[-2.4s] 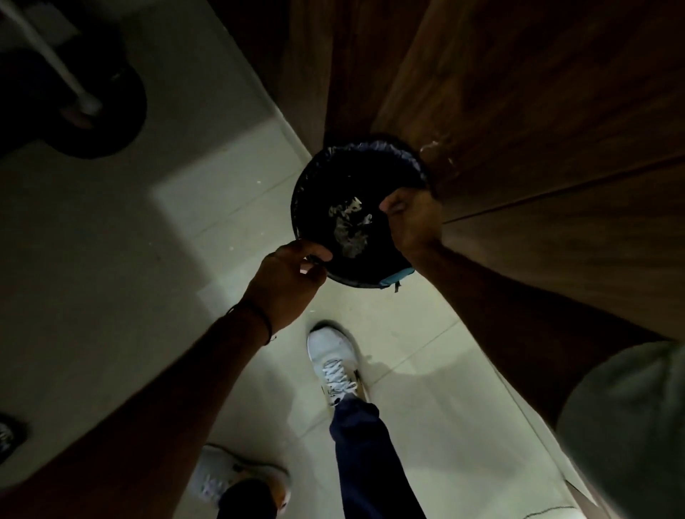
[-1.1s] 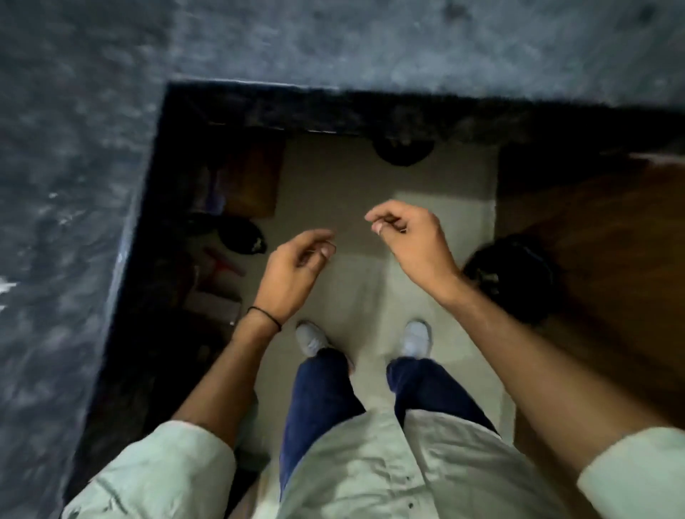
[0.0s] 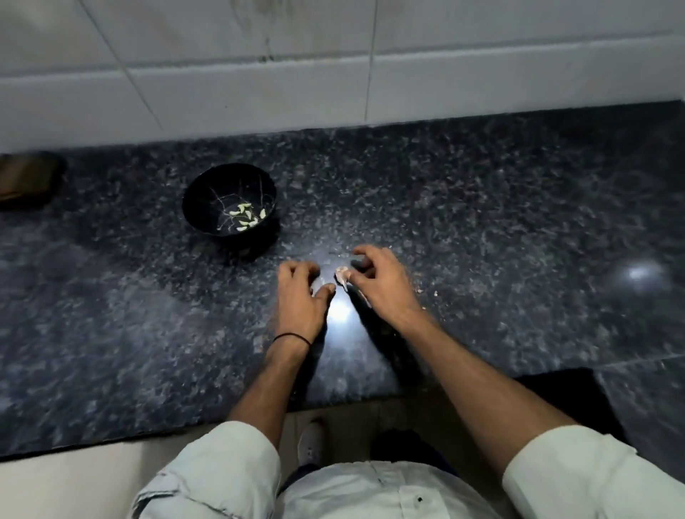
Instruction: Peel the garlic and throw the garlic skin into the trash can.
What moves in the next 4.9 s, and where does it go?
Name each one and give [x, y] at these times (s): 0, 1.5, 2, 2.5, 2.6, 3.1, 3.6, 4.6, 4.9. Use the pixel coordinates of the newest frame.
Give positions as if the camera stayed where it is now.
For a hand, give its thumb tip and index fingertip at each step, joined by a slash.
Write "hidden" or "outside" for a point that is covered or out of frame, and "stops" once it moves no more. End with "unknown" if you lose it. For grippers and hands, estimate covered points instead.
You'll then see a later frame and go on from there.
small garlic bulb with stem: [342, 275] [354, 252] [358, 241] [361, 215] [364, 211] [369, 207] [371, 209] [368, 219] [359, 234]
left hand: [330, 287]/[321, 271] [347, 255]/[349, 248] [355, 245]/[359, 234] [357, 229]/[358, 216] [359, 225]/[359, 215] [365, 223]/[358, 213] [372, 224]/[365, 209] [369, 229]/[365, 212] [361, 244]/[359, 227]
right hand: [347, 271]/[351, 252] [349, 264]/[349, 254] [366, 247]/[361, 240] [369, 225]/[367, 218] [371, 223]/[366, 212] [391, 207]/[383, 215] [379, 217]/[372, 217] [384, 221]/[371, 222] [367, 240]/[361, 240]

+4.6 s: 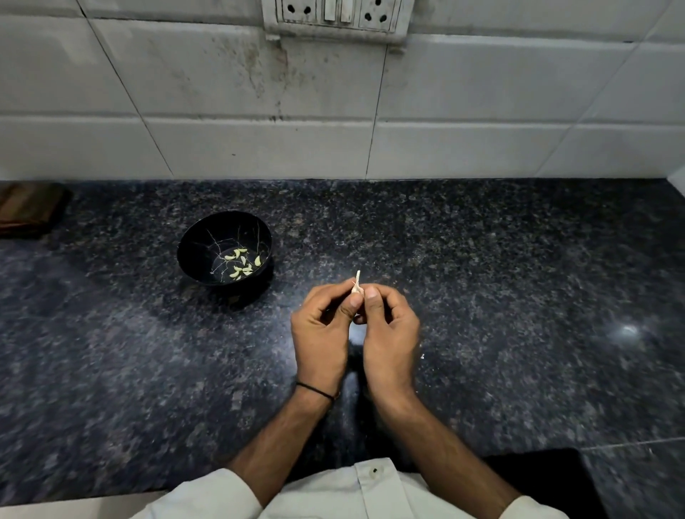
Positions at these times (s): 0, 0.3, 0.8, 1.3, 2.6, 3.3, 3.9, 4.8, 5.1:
small garlic bulb with stem: [356, 290] [348, 302] [349, 323] [345, 326] [361, 349] stops
single garlic clove: hidden hidden hidden [375, 343] [376, 378] [382, 376] [387, 374] stops
left hand: [357, 296]/[355, 280] [348, 309]/[348, 293] [343, 328]/[346, 315] [343, 331]/[349, 321] [367, 383]/[377, 375] [373, 375]/[382, 375] [377, 368]/[385, 372] [379, 363]/[381, 375] [382, 362]/[385, 378]
right hand: [373, 289]/[360, 288] [355, 305]/[350, 305] [356, 324]/[344, 327] [380, 342]/[371, 345] [394, 376]/[387, 384] [394, 373]/[386, 374] [396, 369]/[393, 374] [400, 357]/[396, 361] [393, 362]/[386, 366]

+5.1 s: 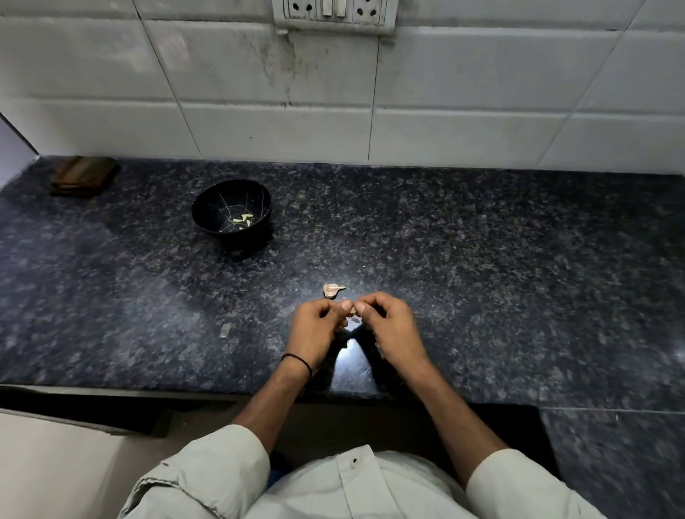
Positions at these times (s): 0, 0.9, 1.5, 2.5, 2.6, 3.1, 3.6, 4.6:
left hand: [348, 301]/[351, 317] [343, 291]/[348, 293] [344, 293]/[352, 292] [339, 304]/[343, 295] [342, 304]/[345, 296] [344, 301]/[344, 313] [349, 301]/[353, 310] [351, 301]/[358, 301]

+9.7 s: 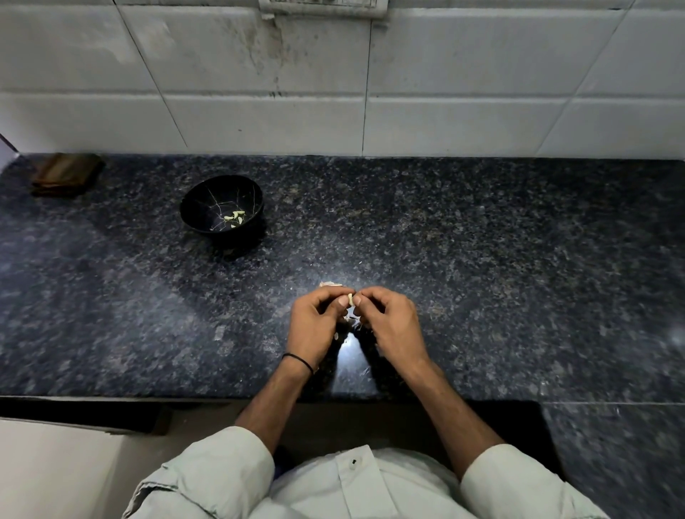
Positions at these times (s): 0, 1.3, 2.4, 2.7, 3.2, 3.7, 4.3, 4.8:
single garlic clove: [350, 300] [350, 306] [316, 310] [300, 313] stops
bits of papery garlic skin: hidden hidden [347, 319] [347, 319] [347, 319] [347, 319] [349, 336] [366, 328]
left hand: [344, 300]/[352, 293] [342, 304]/[349, 297] [313, 310]/[315, 305] [297, 315]/[304, 307] [290, 327]/[300, 315] [312, 338]/[309, 323] stops
right hand: [357, 296]/[351, 303] [365, 299]/[360, 308] [371, 309]/[363, 311] [354, 321]/[345, 311] [366, 329]/[352, 304] [366, 327]/[352, 302] [369, 339]/[348, 331] [375, 339]/[366, 331]

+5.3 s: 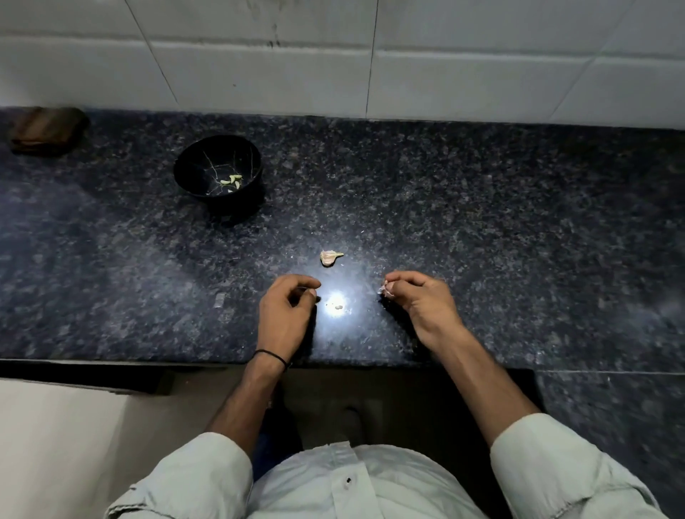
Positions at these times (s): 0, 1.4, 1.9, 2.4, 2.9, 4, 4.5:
bits of papery garlic skin: [386, 290] outside outside outside outside hidden hidden
left hand: [307, 292]/[316, 288] outside outside outside outside outside [348, 269]/[363, 271]
right hand: [386, 290]/[386, 279] outside outside outside outside outside [422, 305]/[415, 297]

